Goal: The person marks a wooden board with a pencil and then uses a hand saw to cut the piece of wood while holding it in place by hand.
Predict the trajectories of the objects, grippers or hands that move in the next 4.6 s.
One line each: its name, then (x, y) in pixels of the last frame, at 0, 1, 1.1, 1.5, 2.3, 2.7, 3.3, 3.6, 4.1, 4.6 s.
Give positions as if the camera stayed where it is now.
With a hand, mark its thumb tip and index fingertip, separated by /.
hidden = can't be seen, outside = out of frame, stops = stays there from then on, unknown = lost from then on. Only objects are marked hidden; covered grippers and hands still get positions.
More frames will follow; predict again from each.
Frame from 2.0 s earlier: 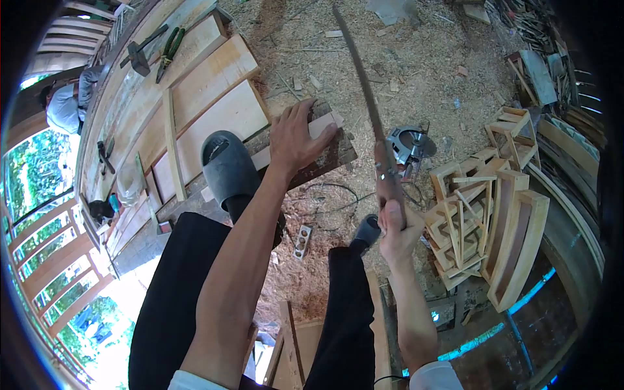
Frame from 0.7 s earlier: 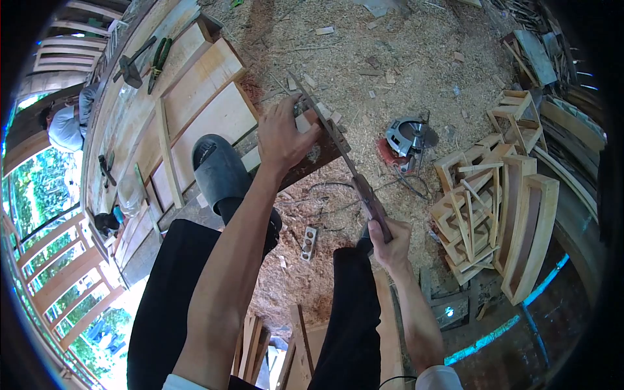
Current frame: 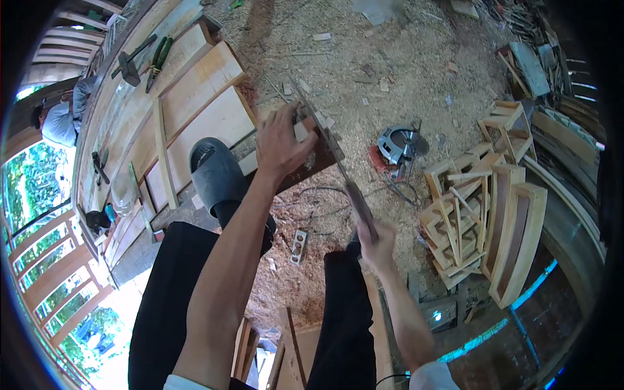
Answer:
hand saw with wooden handle: (338, 161) (327, 141) (327, 138) (326, 133) (348, 188) (351, 190) (349, 186) (363, 172) (354, 134) (343, 123)
left hand: (314, 135)/(295, 107) (310, 128)/(293, 102) (312, 135)/(296, 104) (309, 126)/(294, 105) (295, 109)/(292, 106) (293, 115)/(288, 112) (297, 118)/(283, 112) (307, 104)/(297, 103) (301, 97)/(291, 102) (302, 102)/(292, 105)
right hand: (357, 222)/(357, 227) (344, 194)/(347, 204) (347, 202)/(350, 213) (339, 190)/(344, 205) (360, 248)/(365, 266) (361, 243)/(362, 251) (358, 242)/(360, 251) (377, 232)/(374, 251) (372, 217)/(380, 230) (351, 186)/(362, 237)

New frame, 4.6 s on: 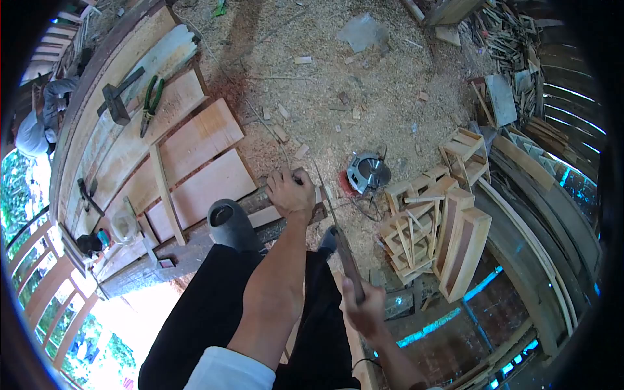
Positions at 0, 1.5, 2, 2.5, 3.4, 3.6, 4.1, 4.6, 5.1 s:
hand saw with wooden handle: (337, 228) (326, 197) (336, 220) (342, 242) (329, 198) (344, 236) (334, 206) (330, 203) (343, 237)
right hand: (342, 274)/(346, 292) (337, 239)/(335, 247) (340, 268)/(342, 280) (348, 292)/(349, 307) (337, 234)/(339, 250) (346, 281)/(345, 290) (339, 246)/(338, 248) (336, 241)/(338, 255) (348, 285)/(351, 297)

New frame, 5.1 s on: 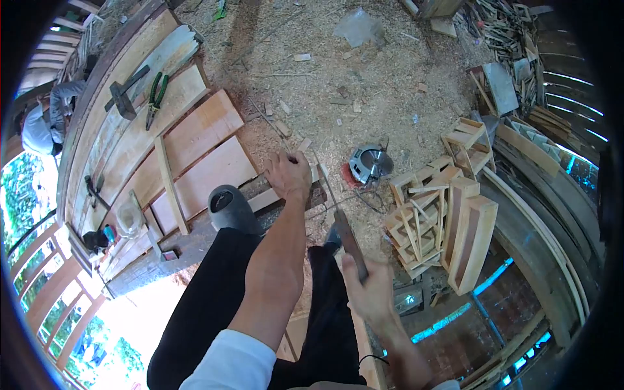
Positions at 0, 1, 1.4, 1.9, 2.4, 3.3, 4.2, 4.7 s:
hand saw with wooden handle: (337, 209) (317, 173) (330, 186) (321, 182) (329, 204) (332, 202) (332, 193) (320, 175)
right hand: (344, 258)/(349, 273) (320, 213)/(325, 227) (334, 228)/(337, 236) (325, 229)/(332, 233) (337, 241)/(343, 252) (349, 242)/(356, 267) (343, 221)/(350, 242) (330, 219)/(334, 218)

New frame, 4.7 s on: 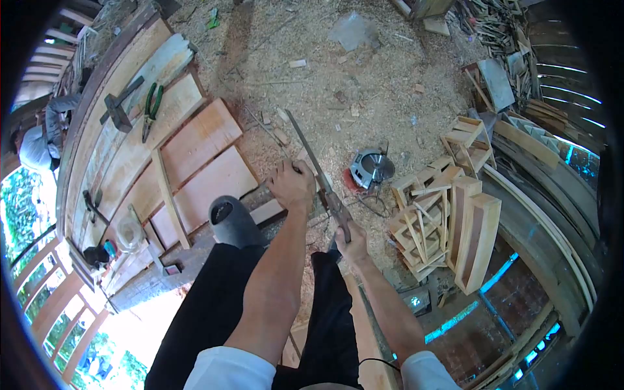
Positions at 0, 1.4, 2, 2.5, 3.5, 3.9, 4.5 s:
hand saw with wooden handle: (323, 182) (343, 200) (338, 205) (336, 188) (323, 179) stops
right hand: (336, 227)/(339, 226) (360, 230)/(359, 248) (357, 249)/(364, 266) (357, 212)/(356, 233) (339, 208)/(344, 224) (340, 215)/(345, 227) (335, 221)/(336, 226)

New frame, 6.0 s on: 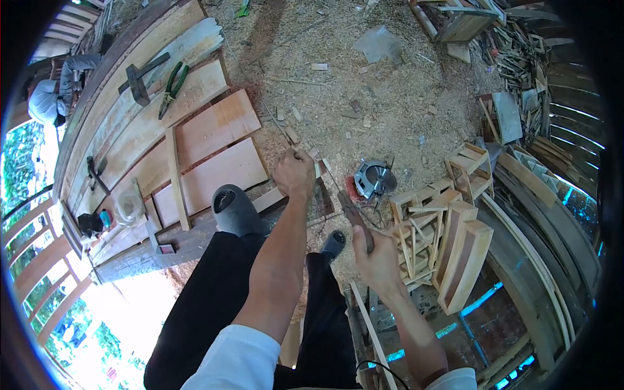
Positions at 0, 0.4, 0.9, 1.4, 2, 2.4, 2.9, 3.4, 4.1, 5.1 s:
hand saw with wooden handle: (342, 196) (350, 221) (333, 175) (334, 188) (345, 205) (341, 181) (332, 186) (371, 206) (350, 223) (332, 185)
left hand: (297, 153)/(293, 158) (308, 167)/(302, 165) (307, 166)/(302, 160) (307, 166)/(303, 165) (308, 167)/(303, 166) (305, 170)/(301, 167) (305, 169)/(302, 167) (308, 166)/(304, 165) (309, 167)/(303, 166) (302, 156)/(299, 157)
right hand: (352, 231)/(354, 242) (351, 265)/(356, 274) (334, 199)/(337, 214) (338, 232)/(340, 234) (352, 237)/(352, 253) (341, 197)/(343, 216) (333, 233)/(338, 234) (387, 254)/(376, 270) (362, 258)/(361, 271) (339, 227)/(339, 231)

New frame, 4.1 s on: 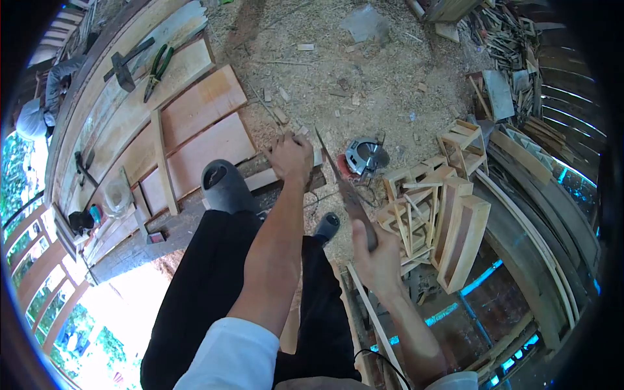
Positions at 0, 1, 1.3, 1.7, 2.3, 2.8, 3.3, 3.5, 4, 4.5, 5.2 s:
hand saw with wooden handle: (343, 185) (322, 152) (331, 176) (322, 149) (315, 149) (351, 190) (352, 196) (347, 200) (334, 176) (319, 145) (341, 167)
left hand: (298, 138)/(292, 138) (290, 127)/(287, 129) (291, 136)/(287, 139) stops
right hand: (359, 221)/(359, 239) (332, 194)/(332, 199) (341, 216)/(341, 221) (326, 169)/(330, 192) (319, 199)/(328, 192) (370, 230)/(362, 247) (377, 248)/(372, 269) (366, 248)/(362, 267) (345, 204)/(346, 230) (322, 171)/(325, 195) (353, 211)/(344, 223)

